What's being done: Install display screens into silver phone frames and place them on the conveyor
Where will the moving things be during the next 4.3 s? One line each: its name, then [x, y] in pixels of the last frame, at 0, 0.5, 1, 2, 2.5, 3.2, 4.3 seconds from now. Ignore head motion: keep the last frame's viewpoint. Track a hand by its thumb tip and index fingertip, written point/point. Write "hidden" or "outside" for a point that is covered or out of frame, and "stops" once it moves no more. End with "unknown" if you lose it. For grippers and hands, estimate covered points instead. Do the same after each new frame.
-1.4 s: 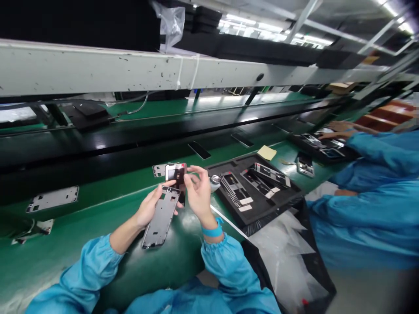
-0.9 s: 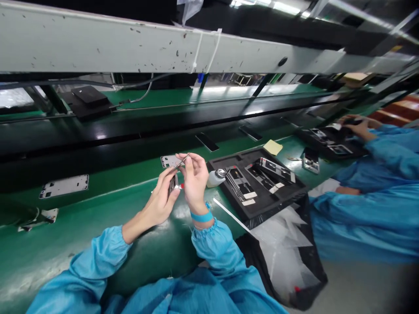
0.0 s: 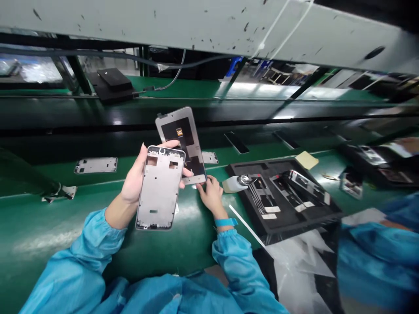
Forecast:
silver phone frame: [160, 188] [159, 206] [151, 186] [144, 174] [143, 174] [154, 181] [178, 195]
phone display screen: [183, 144] [204, 163] [208, 200] [185, 195] [181, 195] [160, 170] [178, 193]
left hand: [147, 139]/[179, 144] [132, 151]/[181, 150] [110, 146]/[153, 131] [110, 132]/[138, 131] [114, 136]/[137, 132] [152, 164]/[151, 147] [148, 148]/[171, 154]
right hand: [196, 181]/[200, 186] [213, 177]/[188, 174] [206, 237]/[202, 197] [185, 230]/[181, 192] [184, 232]/[179, 194] [157, 209]/[160, 169] [198, 195]/[177, 205]

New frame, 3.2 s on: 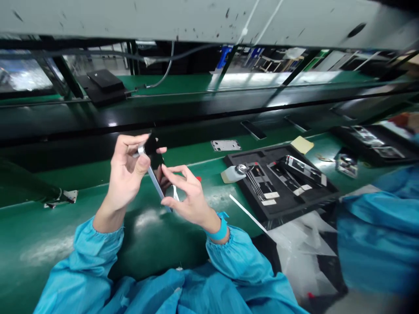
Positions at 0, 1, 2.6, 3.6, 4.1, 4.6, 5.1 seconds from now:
silver phone frame: [153, 174] [177, 186] [232, 134] stops
silver phone frame: [225, 146] [225, 146] [225, 146] [182, 145] [168, 185] [182, 172] [172, 166]
phone display screen: [158, 164] [177, 184] [232, 134] stops
phone display screen: [263, 181] [263, 181] [254, 174] [287, 177] [177, 149] [174, 151] [160, 137]
left hand: [149, 157]/[146, 142] [143, 142]/[167, 147] [221, 108]/[216, 109] [195, 108]/[198, 109] [151, 153]/[180, 149] [173, 184]/[181, 153] [154, 162]/[168, 141]
right hand: [158, 202]/[158, 163] [197, 184]/[178, 197] [257, 182]/[265, 176] [278, 178]/[299, 177] [181, 178]/[192, 151] [185, 153]/[182, 144] [199, 165]/[202, 173]

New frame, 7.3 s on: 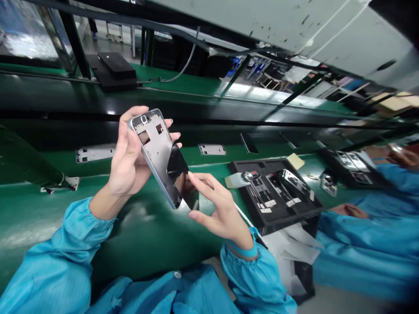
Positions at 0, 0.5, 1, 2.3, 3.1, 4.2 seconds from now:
silver phone frame: [157, 155] [171, 166] hidden [172, 179] [158, 162] [145, 153]
phone display screen: [181, 176] [184, 155] [167, 151] [172, 179] [158, 162] [145, 153]
white wiping cloth: [180, 192] [180, 192] [180, 192] hidden hidden [180, 202]
left hand: [134, 118]/[148, 110] [173, 151]/[167, 130] unknown
right hand: [185, 213]/[186, 172] [175, 199]/[183, 153] [166, 196]/[171, 154] unknown

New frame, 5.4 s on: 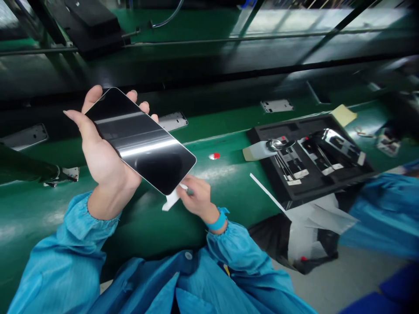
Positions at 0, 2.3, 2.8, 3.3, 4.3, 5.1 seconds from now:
silver phone frame: [140, 140] [278, 95] stops
silver phone frame: [276, 106] [319, 59] [255, 116] [217, 208] [216, 165] [176, 181]
phone display screen: [140, 140] [278, 95] stops
phone display screen: [292, 159] [308, 145] [317, 153] [262, 169] [236, 139] [206, 123]
white wiping cloth: [173, 199] hidden [176, 182] stops
left hand: [67, 98]/[101, 91] [297, 52]/[294, 41] [184, 78]/[218, 80] [212, 148]/[235, 152] [228, 174]/[226, 138] [169, 116]/[216, 124]
right hand: [176, 185]/[173, 188] [291, 160]/[305, 149] [306, 155]/[298, 159] [271, 167]/[245, 175] [266, 149]/[256, 157] [248, 144]/[209, 144]

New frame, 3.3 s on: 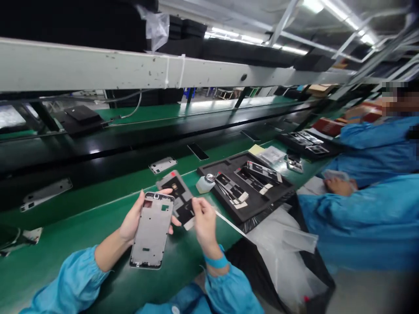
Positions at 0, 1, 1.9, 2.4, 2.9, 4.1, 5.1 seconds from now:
silver phone frame: [152, 230] [160, 200] [126, 215] [105, 226] [112, 205] [101, 191] [123, 208]
phone display screen: [179, 197] [149, 179] [139, 173] [163, 196] [153, 203] [124, 198] [118, 207]
left hand: [145, 188]/[173, 189] [155, 203]/[164, 181] [111, 173]/[152, 173] [70, 176]/[122, 166] [73, 170]/[109, 151] [83, 179]/[96, 165] [104, 175]/[135, 174]
right hand: [197, 196]/[192, 207] [172, 183]/[175, 190] [177, 182]/[161, 187] [183, 197]/[158, 209] [164, 237]/[160, 204] [146, 235]/[140, 198] [146, 195]/[140, 179]

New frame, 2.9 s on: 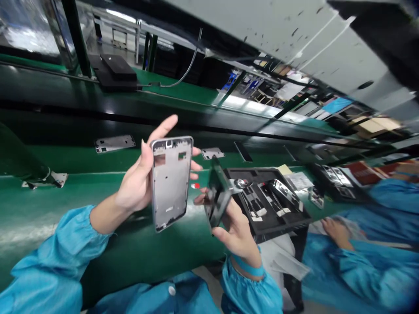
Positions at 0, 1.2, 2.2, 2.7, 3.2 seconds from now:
silver phone frame: [172, 181] [173, 164] [176, 187] [182, 205] [170, 178]
phone display screen: [218, 195] [185, 180] [176, 186] [182, 205] [170, 178]
left hand: [150, 126]/[177, 116] [165, 142]/[161, 129] [169, 143]/[189, 154] [194, 164]/[198, 177] [147, 131]/[170, 139]
right hand: [209, 231]/[202, 194] [188, 222]/[188, 181] [199, 181]/[184, 160] [207, 173]/[193, 194] [179, 206]/[179, 225]

